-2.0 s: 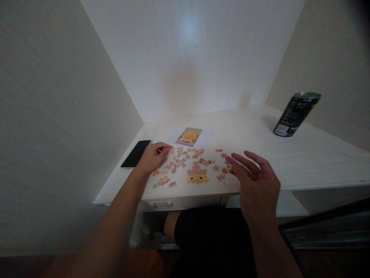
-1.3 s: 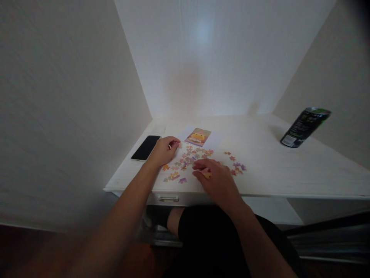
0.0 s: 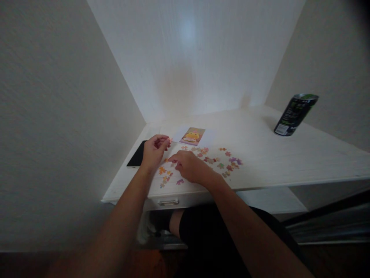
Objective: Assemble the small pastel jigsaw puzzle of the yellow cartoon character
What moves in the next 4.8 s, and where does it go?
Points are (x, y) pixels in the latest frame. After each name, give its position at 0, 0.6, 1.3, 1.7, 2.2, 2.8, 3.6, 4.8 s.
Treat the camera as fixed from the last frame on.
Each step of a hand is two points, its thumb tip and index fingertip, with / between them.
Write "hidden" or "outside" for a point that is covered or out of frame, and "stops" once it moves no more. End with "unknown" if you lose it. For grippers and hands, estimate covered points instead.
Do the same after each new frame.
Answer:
small pink jigsaw piece: (171, 139) (182, 146) (185, 147) (184, 146) (184, 145) (152, 178) (153, 178) (157, 176)
small peach jigsaw piece: (166, 161) (188, 146) (188, 148) (187, 146) (187, 144) (183, 144) (184, 145) (161, 174)
left hand: (171, 141)/(169, 138) (184, 147)/(181, 146) (186, 150)/(183, 147) (186, 151)/(183, 148) (187, 152)/(183, 145) (156, 181)/(153, 176) (156, 180)/(151, 180) (155, 178)/(158, 176)
right hand: (179, 164)/(169, 162) (189, 145)/(192, 143) (188, 146)/(192, 144) (187, 146)/(191, 143) (186, 145)/(191, 140) (183, 146)/(186, 142) (184, 147)/(185, 145) (161, 173)/(158, 175)

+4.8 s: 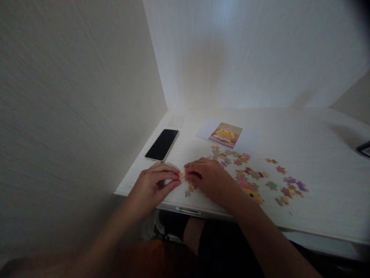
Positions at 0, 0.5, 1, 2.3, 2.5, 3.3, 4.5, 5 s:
left hand: (182, 182)/(185, 180) (181, 185)/(185, 184) (181, 186)/(185, 185) (181, 186)/(184, 175) (177, 186)/(180, 171) (165, 170)/(163, 165) (159, 172)/(160, 165) (158, 173)/(160, 168)
right hand: (187, 175)/(183, 176) (187, 176)/(182, 176) (187, 177)/(182, 174) (199, 176)/(184, 177) (227, 156)/(211, 153) (299, 144)/(291, 131) (338, 197)/(330, 193) (335, 191)/(328, 188)

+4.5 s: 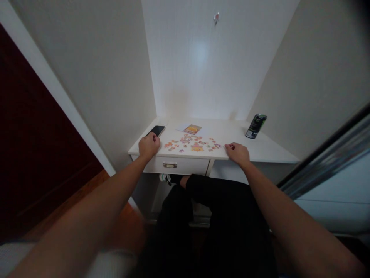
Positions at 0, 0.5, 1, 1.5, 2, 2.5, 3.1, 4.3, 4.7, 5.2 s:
pink and orange jigsaw piece: hidden hidden hidden hidden hidden hidden hidden (183, 131) (169, 133) (168, 135)
left hand: (156, 138)/(156, 137) (155, 139)/(155, 139) (157, 140)/(157, 141) (157, 140)/(156, 140) (157, 140)/(156, 140) (158, 140)/(157, 141) (160, 141)/(160, 143) (166, 142)/(168, 141) (166, 139)/(168, 135) (165, 139)/(168, 139)
right hand: (226, 145)/(228, 147) (224, 142)/(227, 146) (196, 131)/(194, 131) (183, 138)/(179, 137) (184, 137)/(181, 137) (180, 136)/(178, 135) (189, 124)/(187, 125) (187, 133)/(183, 132) (170, 136)/(170, 135) (169, 138)/(168, 137)

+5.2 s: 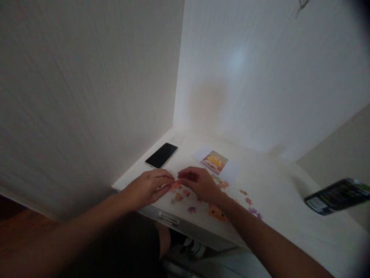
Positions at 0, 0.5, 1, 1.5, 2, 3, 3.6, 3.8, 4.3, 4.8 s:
pink and orange jigsaw piece: (176, 181) (169, 186) (169, 186) (170, 187) (171, 186) (171, 186) (171, 186) (171, 186) hidden hidden
pale pastel jigsaw piece: hidden hidden hidden hidden hidden (194, 174) (193, 171) (188, 172) (179, 178) (177, 180)
left hand: (171, 187)/(176, 186) (164, 187)/(166, 190) (164, 187)/(169, 190) (164, 188)/(168, 190) (165, 187)/(170, 187) (159, 181)/(162, 181) (160, 181)/(163, 181) (164, 181)/(167, 177) (177, 186)/(178, 179) (175, 186)/(178, 179)
right hand: (178, 182)/(178, 177) (177, 195)/(171, 193) (177, 195)/(170, 192) (178, 196)/(170, 191) (190, 173)/(184, 170) (202, 170)/(196, 165) (194, 174)/(191, 168) (190, 174)/(190, 166) (183, 184)/(183, 175) (180, 189)/(180, 178)

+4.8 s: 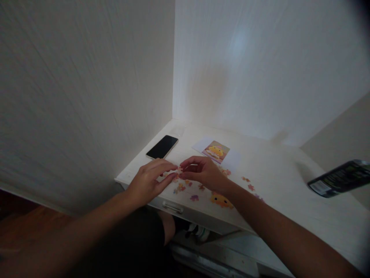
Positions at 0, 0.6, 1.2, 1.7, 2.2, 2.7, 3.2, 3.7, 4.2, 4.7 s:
pale pastel jigsaw piece: (179, 170) (178, 170) (167, 177) (169, 177) (171, 176) (171, 177) hidden hidden hidden hidden
left hand: (176, 175)/(179, 169) (176, 175)/(179, 169) (166, 179)/(168, 181) (165, 180)/(168, 184) (166, 181)/(170, 182) (168, 183)/(172, 184) (170, 185)/(174, 183) (170, 186)/(175, 184) (172, 187)/(177, 184) (168, 182)/(174, 180)
right hand: (182, 179)/(181, 168) (184, 174)/(178, 169) (185, 172)/(181, 168) (181, 187)/(175, 184) (182, 188)/(176, 186) (197, 158)/(191, 156) (211, 154)/(206, 153) (213, 148)/(211, 148) (215, 147)/(216, 150) (231, 176)/(225, 170)

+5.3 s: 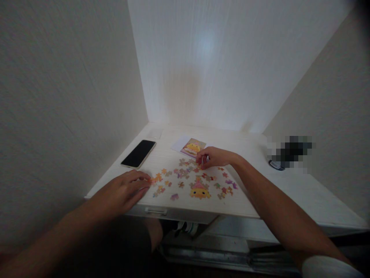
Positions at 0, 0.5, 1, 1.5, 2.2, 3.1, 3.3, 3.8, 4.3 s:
pink and yellow jigsaw piece: (198, 164) (197, 157) (196, 156) (171, 167) (153, 180) stops
left hand: (146, 190)/(154, 186) (144, 191)/(153, 186) (144, 192)/(152, 186) (148, 189)/(156, 185) (148, 189)/(156, 185) (147, 189)/(155, 186) (146, 189)/(155, 183) (152, 199)/(163, 191) (141, 190)/(147, 181)
right hand: (202, 169)/(198, 165) (199, 162)/(196, 159) (198, 161)/(195, 156) (172, 172)/(173, 168) (158, 184)/(155, 184) (158, 186)/(156, 188) (165, 167)/(160, 167) (161, 184)/(157, 183) (162, 182)/(158, 182)

